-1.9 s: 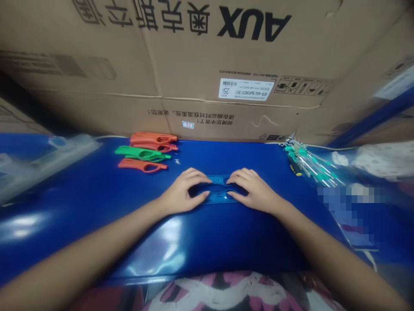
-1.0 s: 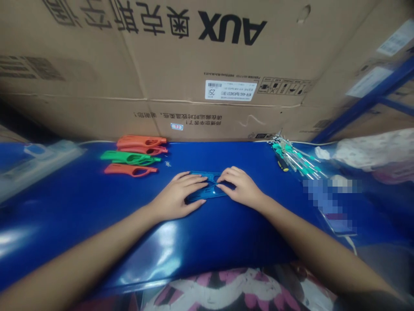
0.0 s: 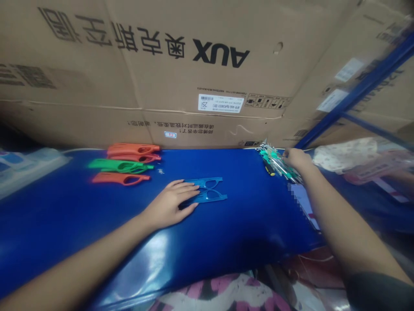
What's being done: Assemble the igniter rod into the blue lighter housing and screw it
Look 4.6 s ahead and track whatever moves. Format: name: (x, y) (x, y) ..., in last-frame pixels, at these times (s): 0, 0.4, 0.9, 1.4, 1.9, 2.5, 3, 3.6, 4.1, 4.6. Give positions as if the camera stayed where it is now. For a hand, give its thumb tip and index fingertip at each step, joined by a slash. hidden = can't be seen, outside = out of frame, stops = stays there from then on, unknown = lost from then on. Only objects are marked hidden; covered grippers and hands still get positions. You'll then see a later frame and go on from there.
metal igniter rod with wires: hidden (260, 148) (220, 181) (219, 188) (220, 188) (218, 192) (220, 192) (219, 194) stops
left hand: (196, 205)/(202, 194) (189, 203)/(197, 193) (195, 195)/(201, 184) (195, 195)/(201, 189) (195, 194)/(199, 189) (195, 193)/(199, 188) (195, 194)/(198, 190) (195, 194)/(198, 190) stops
right hand: (284, 159)/(284, 158) (262, 151)/(262, 150) (222, 184)/(222, 185) (220, 190)/(218, 189) (222, 190)/(215, 187) (225, 193)/(214, 195) (222, 193)/(217, 193) (222, 195)/(214, 194) stops

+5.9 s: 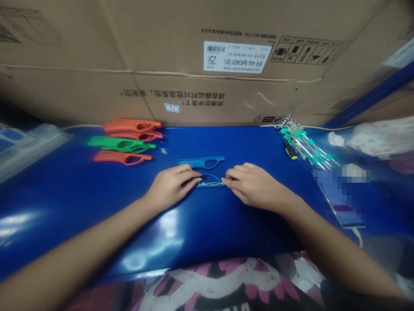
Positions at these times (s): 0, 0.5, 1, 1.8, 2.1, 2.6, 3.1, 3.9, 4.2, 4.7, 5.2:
left hand: (199, 180)/(203, 177) (198, 182)/(202, 178) (198, 182)/(203, 179) (200, 188)/(203, 186) (200, 186)/(204, 182) (200, 187)/(205, 183) (201, 187)/(204, 185) (200, 187)/(204, 185) (200, 188)/(205, 184) (202, 185)/(205, 184) (198, 192)/(205, 180)
right hand: (229, 187)/(225, 185) (224, 181)/(226, 184) (223, 183)/(217, 176) (220, 191)/(219, 189) (220, 189)/(216, 187) (221, 189)/(218, 189) (219, 187)/(218, 189) (221, 188)/(216, 191) (220, 187)/(218, 192) (219, 186)/(215, 186) (216, 186)/(217, 188)

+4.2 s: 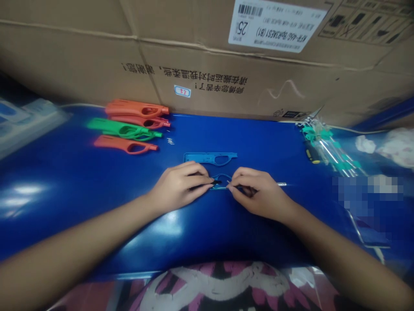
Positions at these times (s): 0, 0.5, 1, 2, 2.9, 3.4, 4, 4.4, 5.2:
metal igniter rod with wires: (238, 187) (239, 188) (242, 192) (242, 192) (243, 190) (242, 191) (255, 192) (259, 190) (259, 190)
left hand: (210, 187)/(215, 183) (212, 184)/(214, 183) (207, 192)/(215, 178) (209, 194)/(219, 182) (208, 191)/(222, 189) stops
right hand: (232, 189)/(230, 193) (231, 187)/(226, 186) (228, 187)/(227, 188) (234, 193)/(228, 188) (236, 191)/(232, 186) (238, 190)/(234, 189) (238, 187)/(234, 187) (321, 138)/(325, 136) (308, 140)/(320, 130)

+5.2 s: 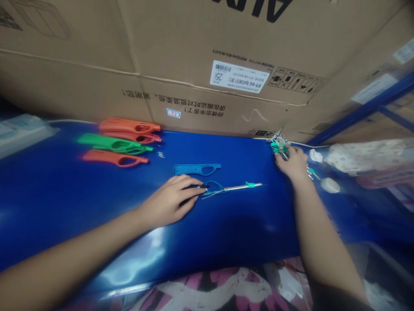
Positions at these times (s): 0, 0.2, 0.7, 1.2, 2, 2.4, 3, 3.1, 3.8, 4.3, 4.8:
small green plastic trigger: hidden (283, 153) (275, 150) (240, 164) (240, 166) (239, 168) (220, 183) (220, 183) (232, 166) (227, 167) (210, 191)
right hand: (275, 153)/(283, 145) (277, 154)/(279, 150) (266, 148)/(272, 149) (241, 160)/(242, 165) (240, 163)/(237, 168) (241, 172)/(243, 171) (225, 183)/(225, 186) (224, 182)/(224, 186) (228, 178)/(231, 171) (229, 172)/(231, 174) (219, 192)/(215, 194)

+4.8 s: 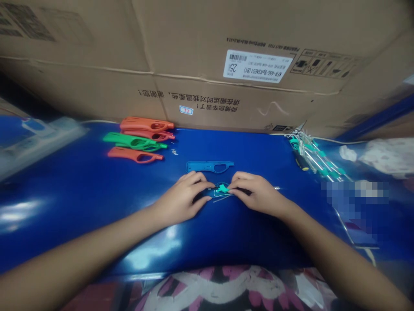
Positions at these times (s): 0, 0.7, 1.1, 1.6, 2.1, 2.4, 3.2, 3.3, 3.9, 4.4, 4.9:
left hand: (210, 197)/(216, 188) (210, 199)/(216, 191) (210, 199)/(219, 186) (210, 200)/(224, 192) (208, 200)/(222, 192) (209, 199)/(224, 191) (211, 197)/(219, 195) stops
right hand: (232, 190)/(227, 192) (229, 194)/(224, 197) (230, 194)/(224, 195) (230, 196)/(225, 195) (235, 192)/(233, 194) (235, 192)/(232, 194) (235, 198)/(235, 199) (235, 197)/(236, 199) (233, 194)/(231, 195) stops

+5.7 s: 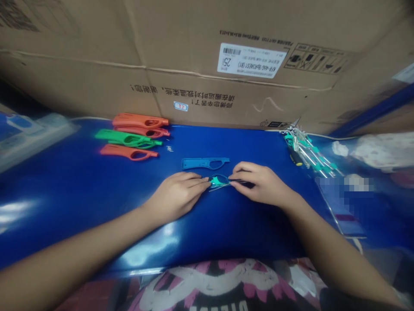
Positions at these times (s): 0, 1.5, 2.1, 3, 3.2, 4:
clear lighter gas cartridge: hidden (200, 175) (196, 179) (199, 187) stops
left hand: (203, 191)/(213, 186) (212, 180)/(214, 171) (201, 183)/(203, 181) (205, 191)/(210, 182) (207, 193)/(211, 186) (207, 193)/(212, 186)
right hand: (233, 182)/(229, 182) (212, 215)/(194, 192) (217, 190)/(217, 190) (220, 191)/(218, 193) (221, 189)/(218, 192) (222, 187)/(220, 190)

